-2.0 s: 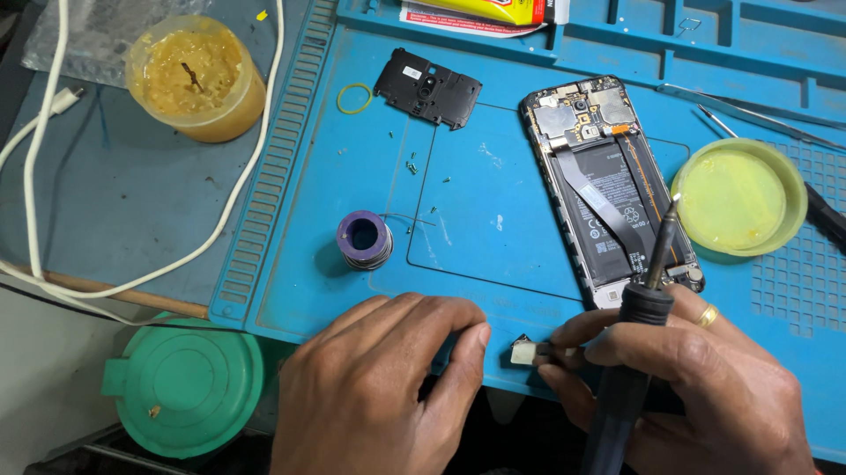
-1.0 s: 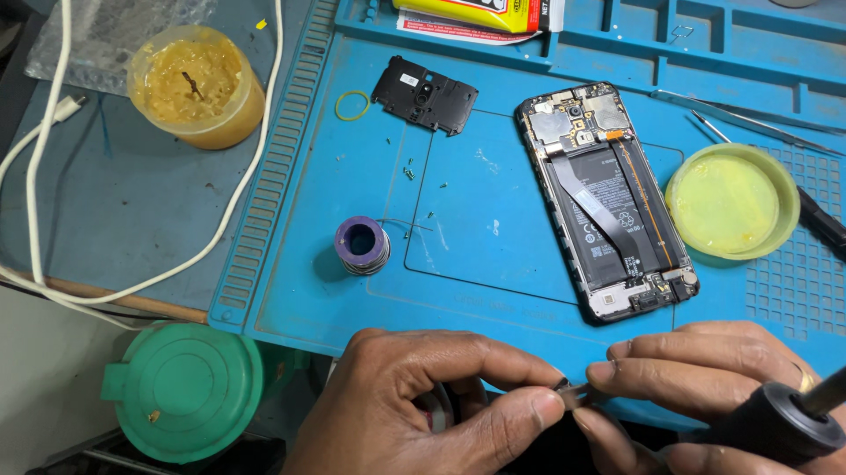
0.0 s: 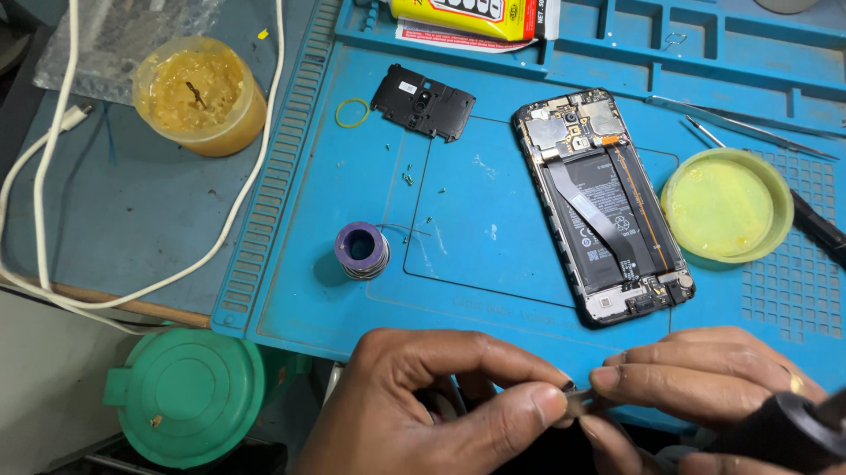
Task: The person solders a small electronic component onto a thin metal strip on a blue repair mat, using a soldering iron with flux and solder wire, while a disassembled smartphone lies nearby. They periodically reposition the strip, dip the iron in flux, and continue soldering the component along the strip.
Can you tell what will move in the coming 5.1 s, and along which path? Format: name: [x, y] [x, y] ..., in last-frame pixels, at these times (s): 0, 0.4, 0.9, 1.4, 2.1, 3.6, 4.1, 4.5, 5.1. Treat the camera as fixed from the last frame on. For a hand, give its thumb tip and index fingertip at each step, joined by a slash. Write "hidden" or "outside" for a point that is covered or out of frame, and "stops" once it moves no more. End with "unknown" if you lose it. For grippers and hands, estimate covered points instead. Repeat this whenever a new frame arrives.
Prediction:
soldering iron: [764, 446] [681, 398] [745, 393] [726, 383] [726, 365] [779, 363] [730, 372] [699, 390] [700, 385]
thin metal blade strip: [590, 398] [576, 372] [573, 341] [569, 339] [569, 339] [575, 340] [571, 336] [571, 331] [583, 330]
small rectangular phone component: [570, 400] [534, 351] [579, 386] [578, 392] [590, 390] [515, 292] stops
left hand: [545, 405]/[554, 394] [514, 348]/[523, 346] [551, 381]/[554, 369] [551, 384]/[551, 385] [553, 396]/[547, 390] [511, 320]/[492, 305] [480, 331]/[484, 280] [466, 348]/[459, 295] [456, 355]/[435, 304]
right hand: [582, 426]/[660, 430] [580, 387]/[648, 375] [590, 405]/[721, 390] [597, 411]/[734, 368] [610, 400]/[737, 358] [723, 358]/[734, 282] [655, 374]/[668, 329] [598, 365]/[666, 361] [632, 363]/[679, 363]

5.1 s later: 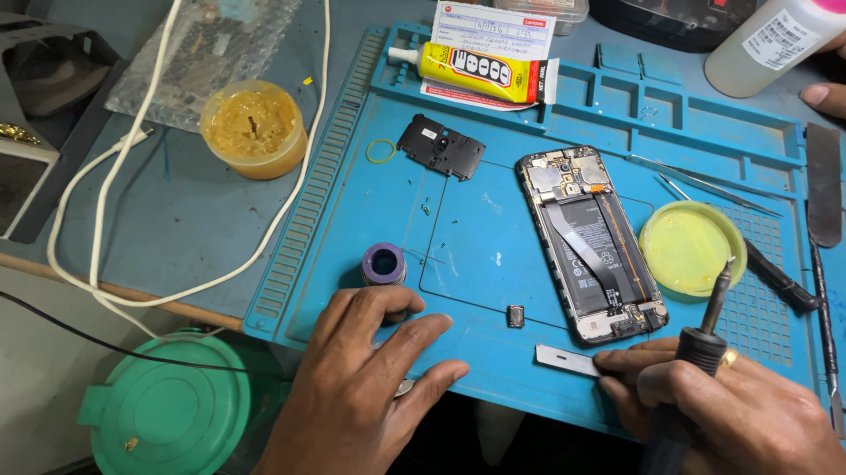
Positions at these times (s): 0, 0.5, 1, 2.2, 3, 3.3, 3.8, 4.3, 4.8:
soldering iron: [675, 416] [670, 417] [559, 413] [508, 385] [510, 379] [566, 382] [672, 402] [693, 405] [615, 408]
thin metal blade strip: [570, 362] [542, 365] [474, 356] [452, 333] [451, 332] [482, 329] [571, 340] [594, 353] [518, 377]
left hand: [455, 376]/[439, 326] [445, 363]/[435, 344] [449, 362]/[439, 343] [445, 360]/[437, 339] [434, 371]/[435, 353] [417, 351]/[410, 337] [442, 355]/[431, 348] [468, 369]/[459, 358] [508, 387]/[493, 375]
right hand: [615, 395]/[656, 394] [582, 386]/[633, 398] [502, 377]/[540, 394] [490, 386]/[491, 368] [495, 391]/[496, 362] [501, 358]/[545, 350] [606, 363]/[652, 359] [613, 369]/[675, 354] [526, 385]/[599, 393]

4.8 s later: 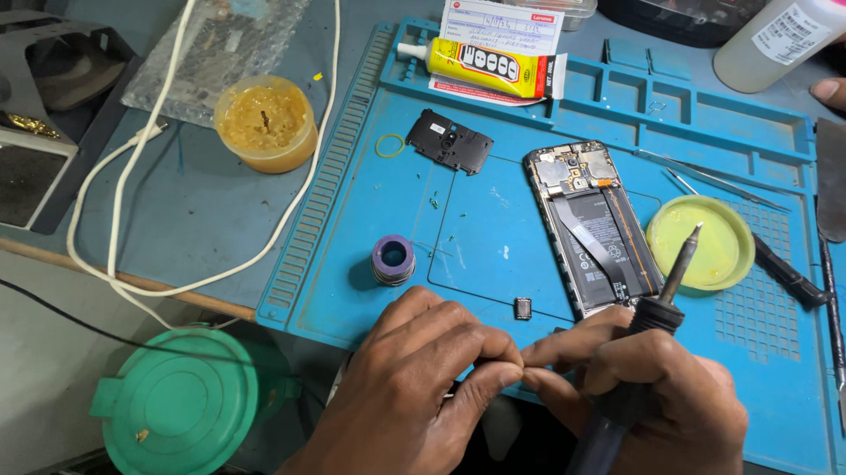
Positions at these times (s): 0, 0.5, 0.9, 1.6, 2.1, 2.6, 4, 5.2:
soldering iron: [621, 398] [689, 394] [687, 387] [600, 381] [602, 360] [601, 350] [604, 364] [601, 361]
thin metal blade strip: [525, 368] [596, 347] [593, 349] [535, 334] [533, 326] stops
left hand: [515, 377]/[501, 365] [503, 381]/[495, 371] [498, 375]/[491, 365] [506, 365]/[487, 366] [511, 347]/[491, 354] [511, 342]/[488, 349] [507, 356]/[488, 357] [505, 354]/[488, 356]
right hand: [533, 376]/[605, 383] [595, 365]/[671, 356] [622, 375]/[656, 349] [550, 357]/[591, 348] [551, 349]/[596, 335] [539, 343]/[584, 325] [538, 349]/[584, 338] [539, 347]/[585, 339]

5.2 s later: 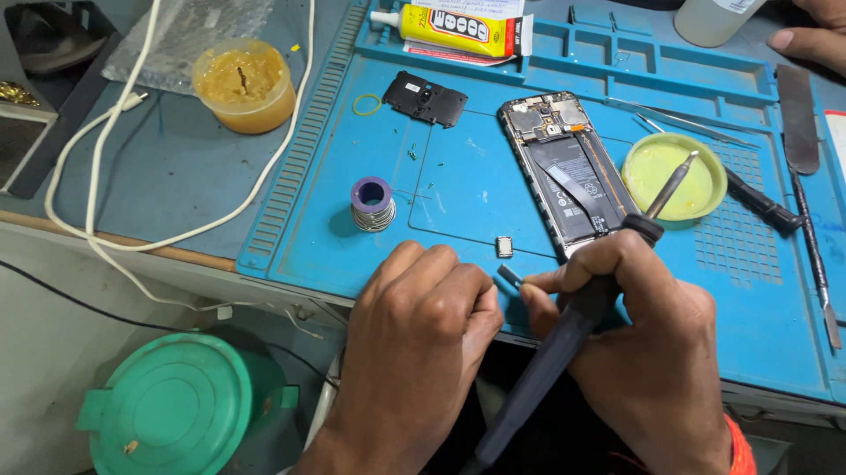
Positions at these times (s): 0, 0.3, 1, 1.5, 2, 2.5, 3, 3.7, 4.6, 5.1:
soldering iron: [587, 303] [579, 311] [589, 315] [563, 317] [574, 312] [585, 308] [609, 308] [577, 292] [590, 287] [623, 297]
thin metal blade strip: [514, 278] [508, 287] [514, 288] [500, 286] [505, 282] [512, 279] [531, 277] [511, 271] [519, 266] [539, 276]
left hand: [492, 304]/[474, 307] [489, 298]/[476, 295] [497, 275]/[490, 265] [490, 282]/[466, 298] [488, 280]/[466, 296] [487, 277]/[471, 284] [464, 297]/[459, 302] [479, 297]/[465, 290] [483, 291]/[468, 285] [497, 264]/[482, 256]
right hand: [526, 299]/[570, 282] [526, 301]/[569, 281] [528, 311]/[579, 288] [502, 304]/[553, 285] [516, 299]/[561, 279] [527, 296]/[576, 275] [544, 299]/[596, 279] [517, 292]/[564, 269] [528, 284]/[578, 263] [556, 293]/[607, 270]

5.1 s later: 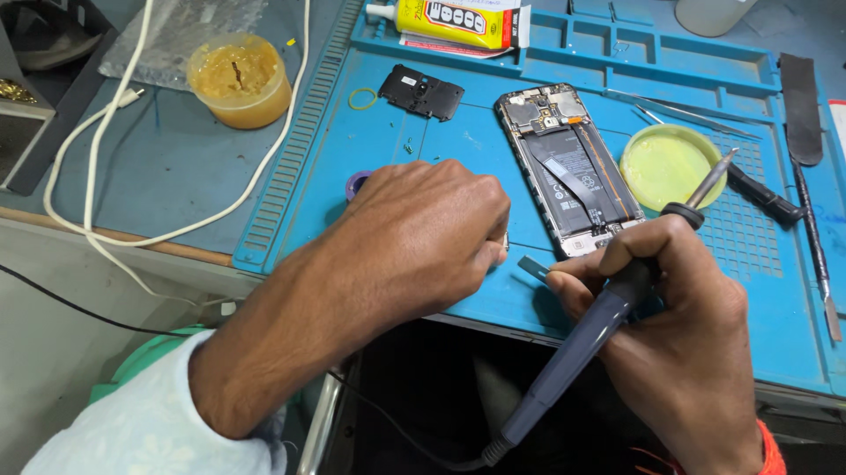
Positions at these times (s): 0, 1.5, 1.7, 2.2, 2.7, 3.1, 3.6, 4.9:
soldering iron: [621, 290] [589, 297] [591, 309] [590, 298] [584, 294] [587, 294] [579, 297] [572, 284]
thin metal blade strip: [537, 269] [512, 286] [512, 293] hidden hidden hidden [511, 278] [502, 264]
left hand: [495, 258]/[480, 250] [493, 263]/[491, 262] [494, 266]/[485, 264] [495, 267]/[494, 259] [492, 269]/[500, 254] [493, 270]/[502, 247] [492, 267]/[501, 250] [480, 288]/[461, 292]
right hand: [555, 287]/[605, 263] [558, 304]/[572, 289] [562, 309]/[571, 294] [546, 301]/[571, 286] [545, 303]/[564, 286] [556, 297]/[561, 272] [552, 301]/[561, 282] [515, 283]/[553, 256]

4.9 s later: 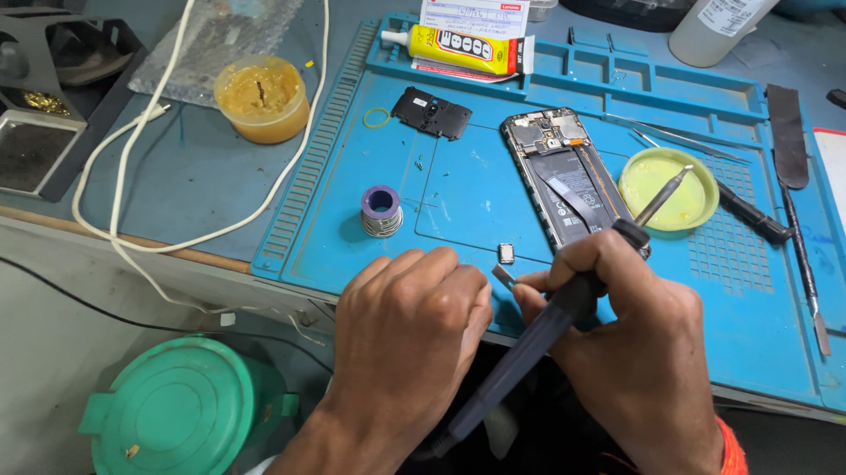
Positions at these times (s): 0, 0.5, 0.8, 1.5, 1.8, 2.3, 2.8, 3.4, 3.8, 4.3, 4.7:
soldering iron: [574, 298] [563, 304] [561, 300] [564, 293] [614, 285] [572, 300] [566, 317] [565, 310] [565, 308] [569, 314] [619, 300]
thin metal blade strip: [506, 278] [502, 284] [502, 280] [503, 277] [538, 267] [506, 282] [501, 294] [502, 283] [500, 285] hidden hidden
left hand: [485, 301]/[466, 305] [484, 299]/[468, 301] [485, 299]/[466, 304] [484, 295]/[467, 300] [491, 271]/[477, 261] [492, 258]/[488, 250] [505, 251]/[496, 251] [497, 256]/[488, 256] [500, 258]/[492, 252] [498, 259]/[484, 253] [477, 251]/[475, 257]
right hand: [519, 297]/[555, 271] [514, 299]/[550, 277] [515, 297]/[553, 275] [515, 292]/[552, 267] [553, 283]/[599, 262] [550, 305]/[550, 288] [572, 323]/[529, 299] [550, 318]/[542, 295] [549, 313]/[547, 295] [548, 315]/[549, 300] [580, 296]/[596, 275]

